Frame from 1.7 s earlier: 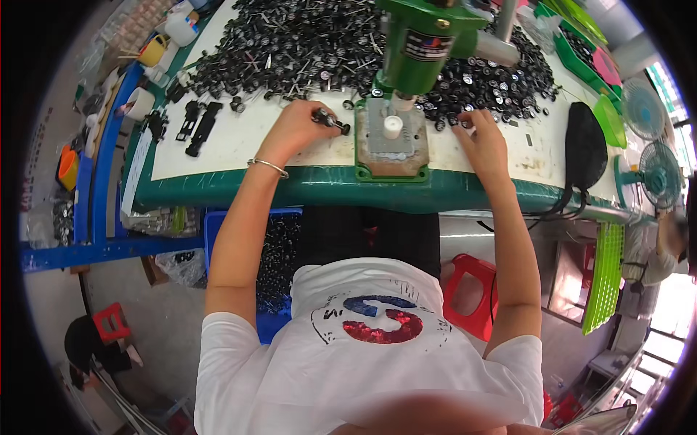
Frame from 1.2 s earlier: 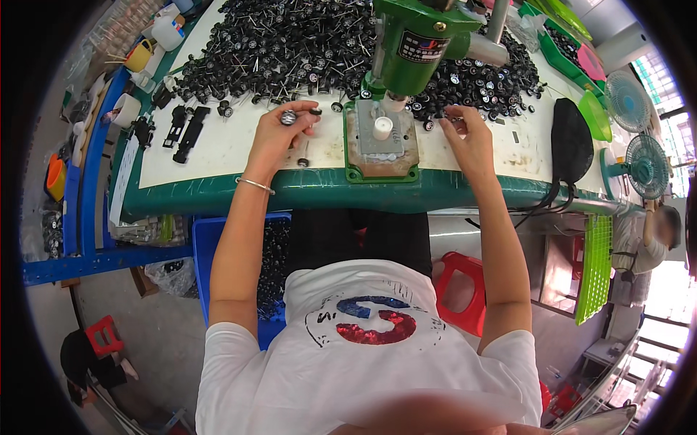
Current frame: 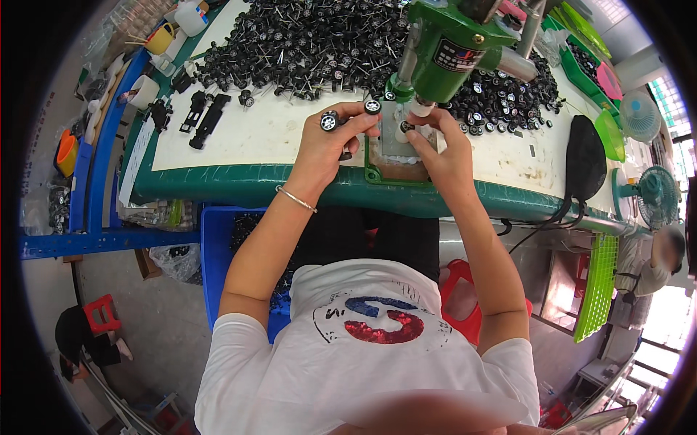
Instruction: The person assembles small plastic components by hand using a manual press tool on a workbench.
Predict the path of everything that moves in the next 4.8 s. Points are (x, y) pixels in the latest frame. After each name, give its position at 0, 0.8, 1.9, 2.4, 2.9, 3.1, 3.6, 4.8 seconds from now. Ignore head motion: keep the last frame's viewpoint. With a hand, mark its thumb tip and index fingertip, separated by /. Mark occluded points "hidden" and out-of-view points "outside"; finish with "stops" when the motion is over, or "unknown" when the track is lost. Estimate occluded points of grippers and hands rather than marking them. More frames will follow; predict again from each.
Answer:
metal press lever handle: (531, 24) (524, 27) (584, 73) (543, 29) (533, 28) stops
bunch of black toy wheels on axles: (344, 120) (374, 110) (377, 118) (371, 104) (302, 126) (321, 142) (317, 121) (374, 104)
small black toy wheel: hidden hidden hidden hidden hidden hidden (453, 127) (404, 131)
left hand: (370, 118)/(371, 113) (409, 116)/(409, 109) (412, 123)/(410, 117) (403, 114)/(402, 111) (331, 137)/(328, 136) (340, 152)/(339, 140) (345, 110)/(344, 117) (417, 123)/(408, 115)
right hand: (414, 136)/(415, 118) outside unknown

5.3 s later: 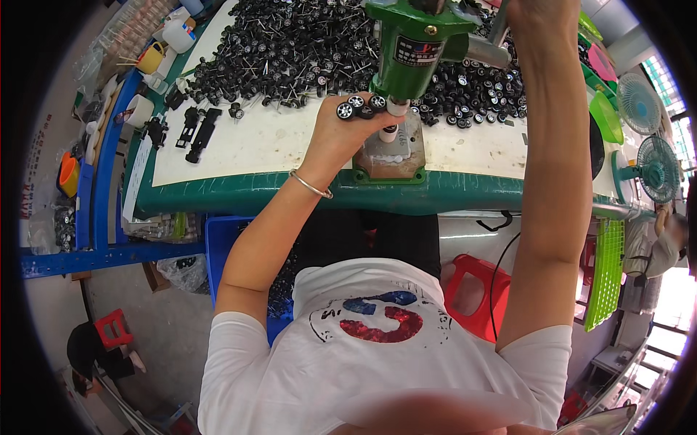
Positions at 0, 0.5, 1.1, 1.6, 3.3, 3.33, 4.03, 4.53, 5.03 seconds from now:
metal press lever handle: (503, 20) (514, 27) (553, 37) outside (503, 12) (503, 12) (503, 12) (497, 5) (511, 17)
bunch of black toy wheels on axles: (359, 108) (361, 112) (363, 116) (304, 126) hidden hidden hidden hidden hidden
bunch of black toy wheels on axles: hidden hidden hidden hidden (343, 111) (343, 112) (374, 106) (388, 114) (390, 117)
left hand: (397, 120)/(389, 112) (399, 122)/(386, 109) (400, 123)/(393, 116) (317, 116)/(322, 123) (344, 120)/(346, 114) (344, 120)/(347, 115) (374, 118)/(376, 108) (400, 117)/(401, 109) (397, 120)/(398, 112)

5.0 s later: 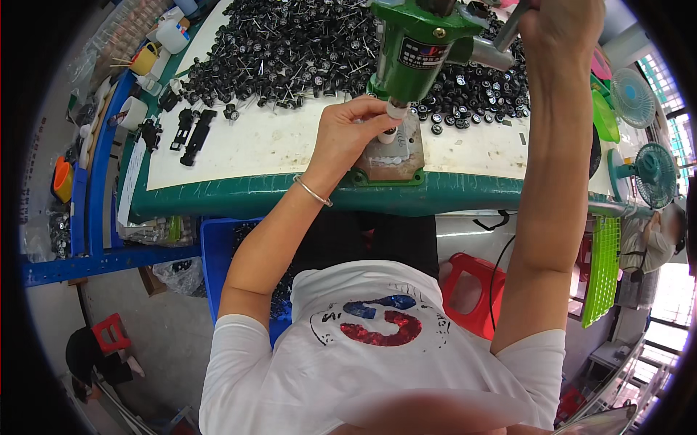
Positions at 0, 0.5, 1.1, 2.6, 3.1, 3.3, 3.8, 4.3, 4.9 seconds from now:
metal press lever handle: (516, 20) (535, 35) (534, 11) (504, 11) (504, 11) (492, 12) (511, 23) (504, 33) (537, 49)
bunch of black toy wheels on axles: (389, 117) (387, 119) (390, 115) (338, 119) (360, 115) (353, 119) (358, 118) (353, 121) (354, 127)
left hand: (396, 121)/(397, 113) (394, 124)/(394, 116) (397, 121)/(396, 100) (364, 118)/(362, 110) (396, 121)/(394, 112) (397, 120)/(396, 112) (393, 121)/(392, 114) (391, 123)/(388, 117) (389, 129)/(387, 117)

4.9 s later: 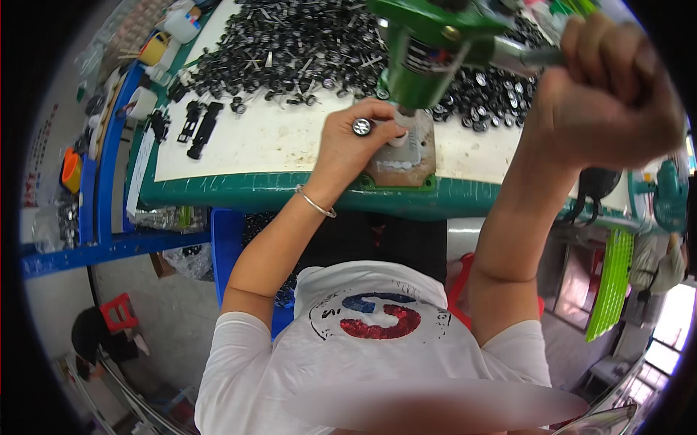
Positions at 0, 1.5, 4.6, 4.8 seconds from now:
metal press lever handle: (566, 57) (521, 17) (546, 46) (554, 36)
bunch of black toy wheels on axles: (363, 127) (318, 114) (373, 124) (378, 122)
left hand: (400, 131)/(399, 118) (336, 103)/(342, 100) (403, 130)/(400, 119) (408, 128)/(405, 117)

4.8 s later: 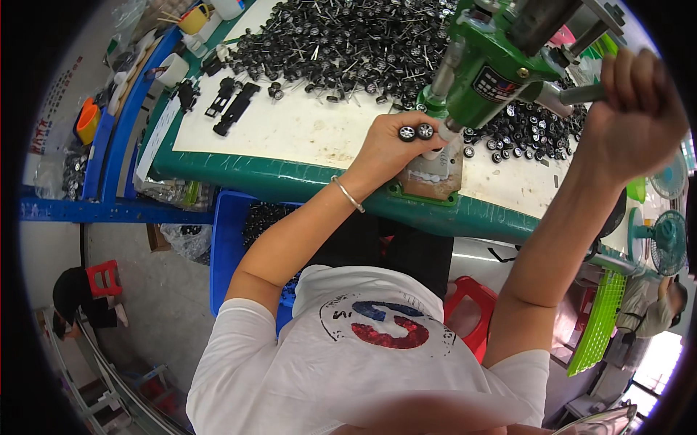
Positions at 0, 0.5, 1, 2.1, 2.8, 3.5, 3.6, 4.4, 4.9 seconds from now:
metal press lever handle: (597, 92) (577, 55) (573, 65) (573, 65) (573, 65) (575, 63) (572, 63) (592, 92) (593, 84)
bunch of black toy wheels on axles: (415, 133) (352, 113) (351, 94) (342, 106) (403, 133) (411, 122) (410, 122) (407, 125) (414, 127)
small black toy wheel: hidden hidden (464, 147) (456, 145) (435, 147) stops
left hand: (442, 144)/(440, 132) (380, 100)/(371, 107) (355, 97)/(348, 88) (370, 108)/(370, 105) (434, 143)/(431, 135) (443, 136)/(446, 130) (442, 136)/(445, 130) (439, 139)/(440, 132) (444, 141)/(444, 124)

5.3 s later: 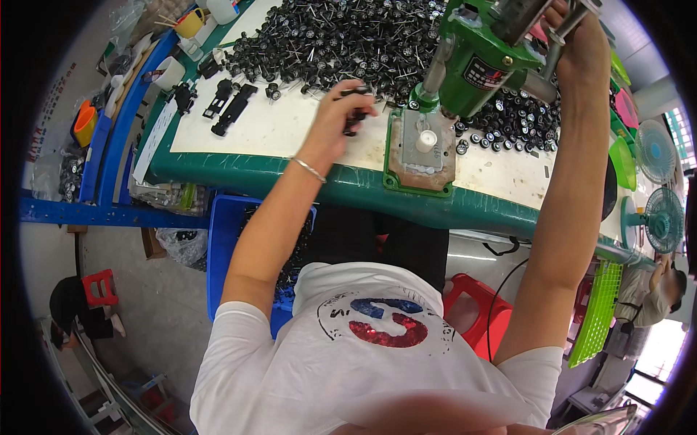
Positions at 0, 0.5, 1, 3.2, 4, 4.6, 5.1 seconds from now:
metal press lever handle: (555, 48) (547, 53) (547, 53) (570, 68) (574, 57) (554, 49) (560, 57)
bunch of black toy wheels on axles: (355, 111) (350, 107) (364, 121) (410, 118) (410, 116) (255, 205) hidden
small black toy wheel: hidden (475, 139) (448, 131) (425, 141) hidden hidden hidden
left hand: (370, 98)/(367, 89) (358, 115)/(357, 103) (384, 109)/(387, 104) (434, 136)/(430, 127) (438, 134)/(435, 124) (265, 217)/(265, 197) (285, 62)/(276, 57)
right hand: outside (471, 148)/(473, 137) (451, 131)/(447, 122) unknown

